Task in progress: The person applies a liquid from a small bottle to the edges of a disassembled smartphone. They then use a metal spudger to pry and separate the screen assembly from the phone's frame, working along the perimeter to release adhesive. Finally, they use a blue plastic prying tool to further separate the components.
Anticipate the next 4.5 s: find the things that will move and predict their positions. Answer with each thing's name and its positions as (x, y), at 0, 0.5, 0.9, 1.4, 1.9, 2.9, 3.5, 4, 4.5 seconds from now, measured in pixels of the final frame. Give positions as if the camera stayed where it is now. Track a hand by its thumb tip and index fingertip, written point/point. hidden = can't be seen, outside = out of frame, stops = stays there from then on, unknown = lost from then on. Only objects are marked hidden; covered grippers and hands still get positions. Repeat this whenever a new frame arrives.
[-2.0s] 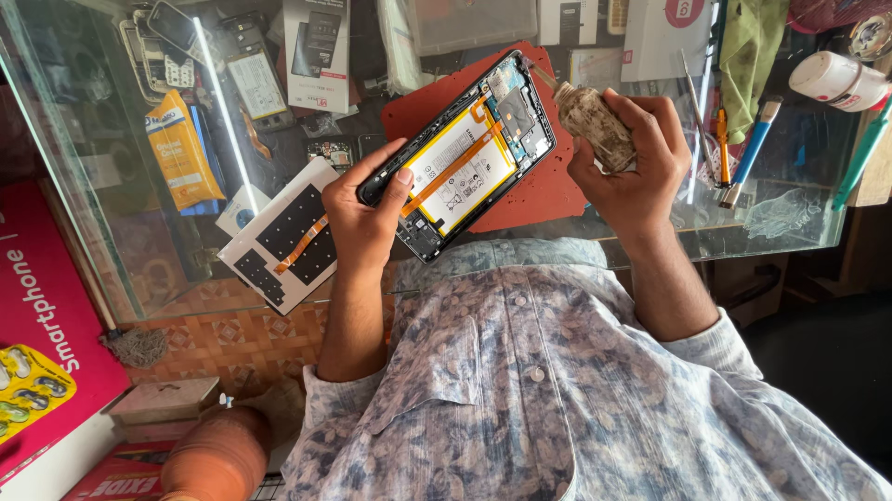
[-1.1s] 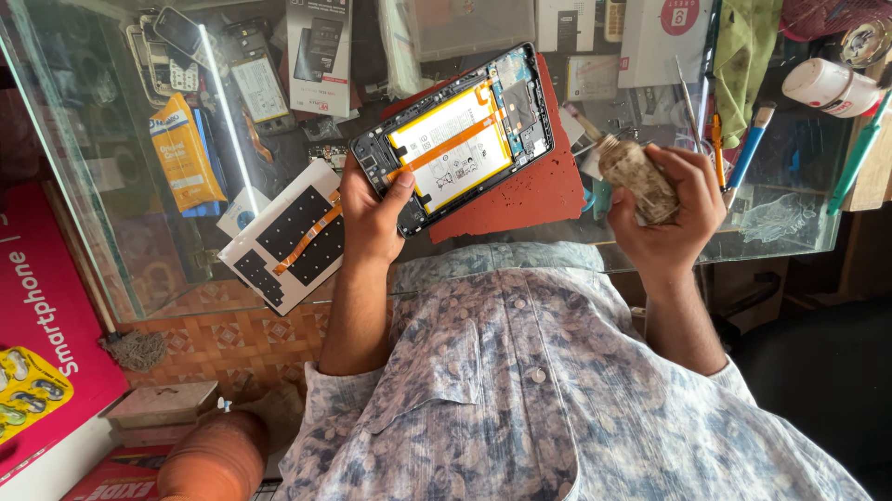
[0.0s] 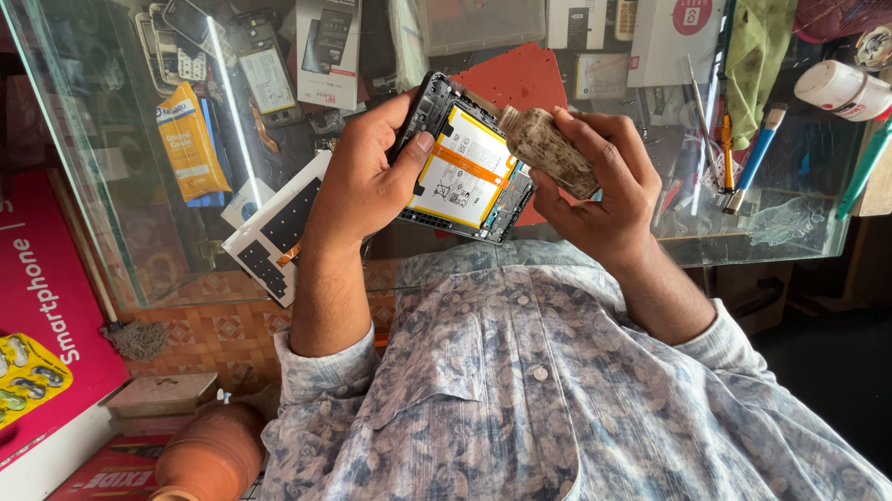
small grimy bottle with nozzle: (551, 150) (583, 172) (595, 180) (613, 192) (629, 206) (724, 154) (776, 46) (745, 63) (745, 63)
metal spudger: (702, 118) (702, 118) (702, 118) (702, 118) (702, 118) (702, 118) (692, 122) (683, 125) (586, 215)
left hand: (434, 134)/(452, 109) (431, 130)/(445, 113) (431, 127)/(445, 116) (427, 125)/(444, 111) (424, 121)/(440, 111) (409, 122)/(422, 99) (454, 212)/(452, 180) (456, 204)/(446, 177) (473, 213)/(461, 186)
right hand: (538, 166)/(564, 112) (566, 183)/(591, 141) (578, 189)/(599, 149) (595, 204)/(617, 166) (610, 220)/(631, 182) (706, 177)/(737, 150) (721, 104)/(777, 74) (687, 143)/(695, 135) (585, 252)/(579, 201)

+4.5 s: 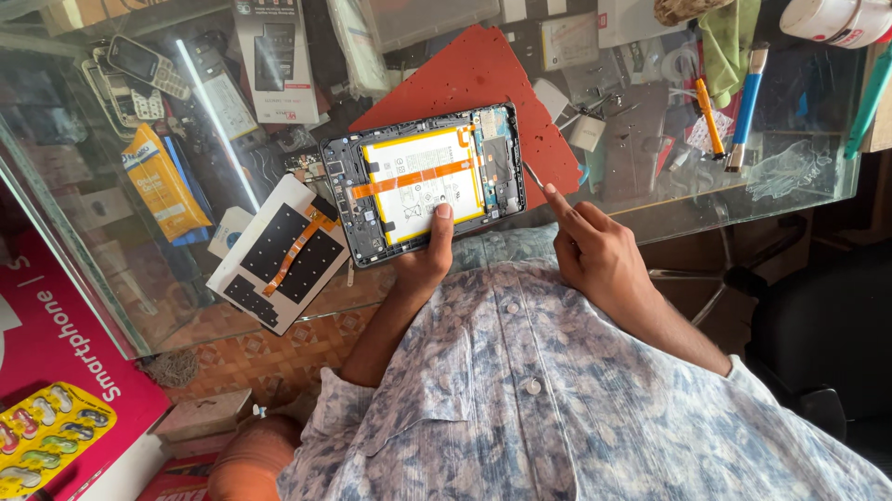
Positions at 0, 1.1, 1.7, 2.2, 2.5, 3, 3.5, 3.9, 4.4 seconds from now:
opened phone frame with yellow-edged battery: (424, 182) (431, 185) (434, 184) (431, 179) (432, 180) (438, 183) (439, 163) (444, 162) (446, 160)
metal spudger: (555, 200) (552, 138) (539, 139) (613, 106) (561, 141) (536, 142) (600, 99) (644, 164) (600, 149)
left hand: (446, 213)/(429, 188) (453, 219)/(444, 195) (462, 222)/(450, 201) (453, 212)/(441, 186) (457, 214)/(445, 191) (466, 220)/(453, 200) (454, 246)/(465, 232) (509, 238)/(477, 146) (510, 220)/(499, 135)
right hand: (564, 235)/(547, 186) (525, 166)/(542, 163) (536, 162)/(550, 169) (608, 126)/(616, 128) (551, 162)/(562, 155) (537, 164)/(548, 162) (610, 131)/(618, 104) (613, 164)/(618, 156) (592, 138)/(595, 117)

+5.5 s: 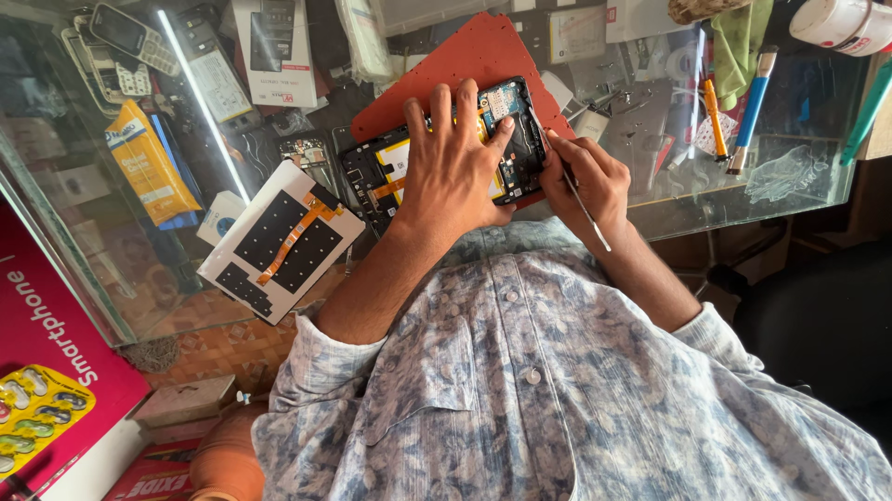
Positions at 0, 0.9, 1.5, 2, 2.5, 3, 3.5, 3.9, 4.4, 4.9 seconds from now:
metal spudger: (573, 186) (554, 183) (565, 180) (552, 172) (554, 180) (556, 165) (551, 171) (550, 171) (568, 144) (566, 141)
left hand: (507, 210)/(508, 119) (504, 212)/(511, 119) (509, 213)/(512, 125) (504, 213)/(512, 123) (505, 216)/(513, 123) (506, 215)/(513, 123) (504, 211)/(513, 123) (501, 213)/(511, 124) (504, 217)/(512, 126) (514, 101)/(514, 81)
right hand: (554, 150)/(551, 136) (542, 148)/(542, 125) (551, 137)/(552, 122) (538, 135)/(540, 114) (543, 142)/(545, 120) (547, 136)/(550, 112) (539, 133)/(541, 112) (537, 134)/(540, 110) (550, 134)/(558, 97) (545, 119)/(549, 106)

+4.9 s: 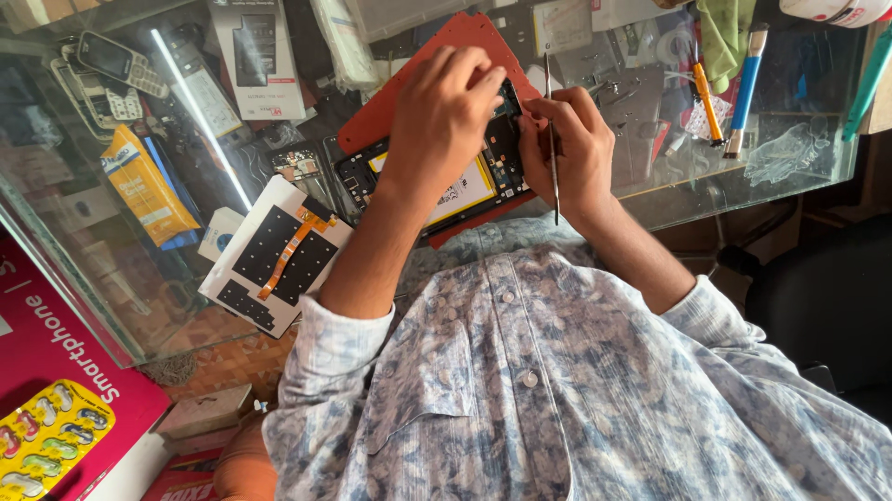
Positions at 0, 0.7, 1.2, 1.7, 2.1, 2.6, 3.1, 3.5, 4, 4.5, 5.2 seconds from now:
opened phone frame with yellow-edged battery: (440, 163) (444, 169) (445, 168) (437, 168) (437, 166) (438, 160) (439, 160) (439, 161) (456, 175) (460, 180) (467, 190)
metal spudger: (552, 136) (547, 134) (524, 121) (525, 120) (537, 116) (577, 127) (553, 128) (569, 114) (572, 118) (599, 108) (592, 126)
left hand: (497, 99)/(495, 79) (512, 53)/(504, 51) (449, 110)/(448, 96) (365, 216)/(345, 219) (407, 226)/(372, 229) (404, 229)/(383, 211) (399, 228)/(381, 218) (385, 220)/(379, 225) (413, 251)/(392, 253) (414, 254)/(394, 256) (426, 267)/(405, 268)
right hand: (530, 115)/(532, 102) (518, 113)/(531, 97) (511, 92)/(526, 95) (509, 95)/(529, 96) (525, 95)/(539, 90) (552, 105)/(564, 97) (534, 97)/(548, 99) (557, 92)/(559, 81) (550, 92)/(563, 91) (564, 78)/(564, 85) (559, 89)/(570, 94)

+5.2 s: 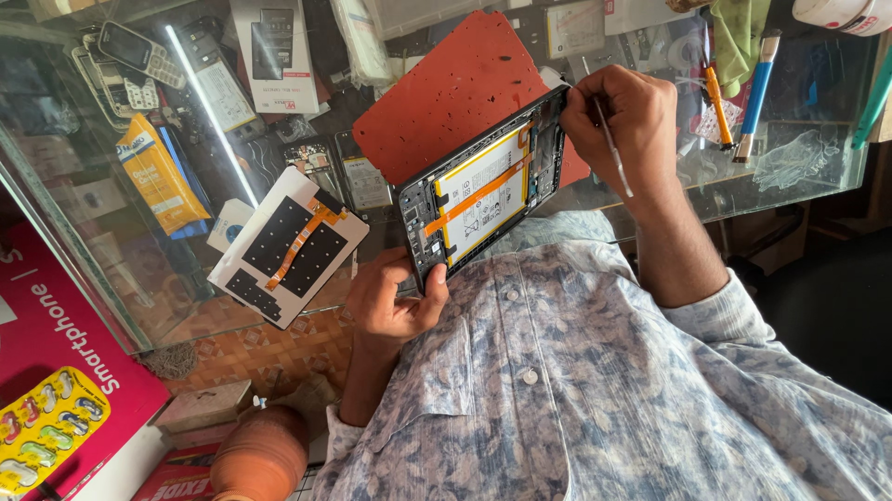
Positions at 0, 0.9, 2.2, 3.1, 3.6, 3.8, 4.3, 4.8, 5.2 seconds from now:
opened phone frame with yellow-edged battery: (481, 191) (468, 180) (490, 194) (494, 195) (495, 194) (478, 187) (464, 177) (456, 171) (438, 148)
metal spudger: (606, 129) (610, 130) (602, 137) (609, 134) (656, 127) (677, 118) (629, 126) (633, 141) (630, 146)
left hand: (440, 265)/(419, 266) (424, 251)/(404, 254) (447, 270)/(424, 272) (454, 275)/(429, 280) (440, 261)/(419, 265) (433, 259)/(414, 262) (422, 247)/(404, 249) (409, 235)/(396, 231) (406, 201)/(360, 173)
right hand: (574, 93)/(585, 98) (588, 105)/(583, 98) (581, 96)/(590, 97) (583, 100)/(596, 99) (622, 95)/(616, 103) (643, 81)/(636, 93) (622, 118)/(617, 105) (631, 123)/(607, 114) (604, 117)/(591, 100)

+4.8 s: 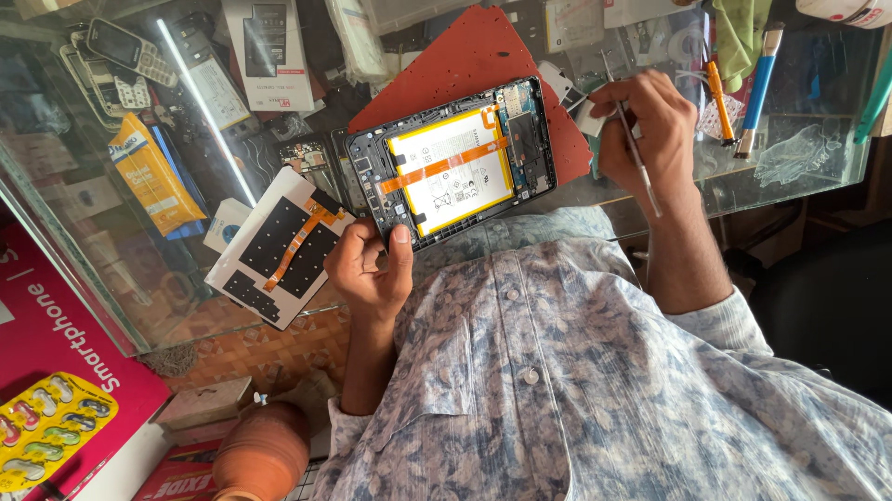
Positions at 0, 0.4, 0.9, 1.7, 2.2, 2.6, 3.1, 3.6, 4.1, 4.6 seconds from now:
opened phone frame with yellow-edged battery: (452, 167) (433, 144) (394, 131) (393, 132) (395, 132) (397, 134) (398, 133) (396, 127) (399, 126) (405, 124)
metal spudger: (630, 135) (628, 141) (577, 214) (560, 221) (545, 217) (543, 218) (531, 216) (523, 206) (525, 202) (528, 196)
left hand: (405, 233)/(392, 229) (401, 199)/(354, 171) (388, 131)/(293, 73) (400, 131)/(287, 65) (398, 133)/(289, 64) (393, 135)/(287, 64) (399, 139)/(295, 69) (404, 146)/(303, 72) (403, 147)/(303, 70) (396, 139)/(299, 64)
right hand: (628, 117)/(604, 108) (601, 111)/(588, 94) (543, 197)/(534, 183) (530, 201)/(517, 187) (527, 206)/(513, 189) (525, 207)/(512, 187) (511, 196)/(504, 180) (504, 190)/(496, 169) (505, 183)/(498, 165) (502, 169)/(494, 151)

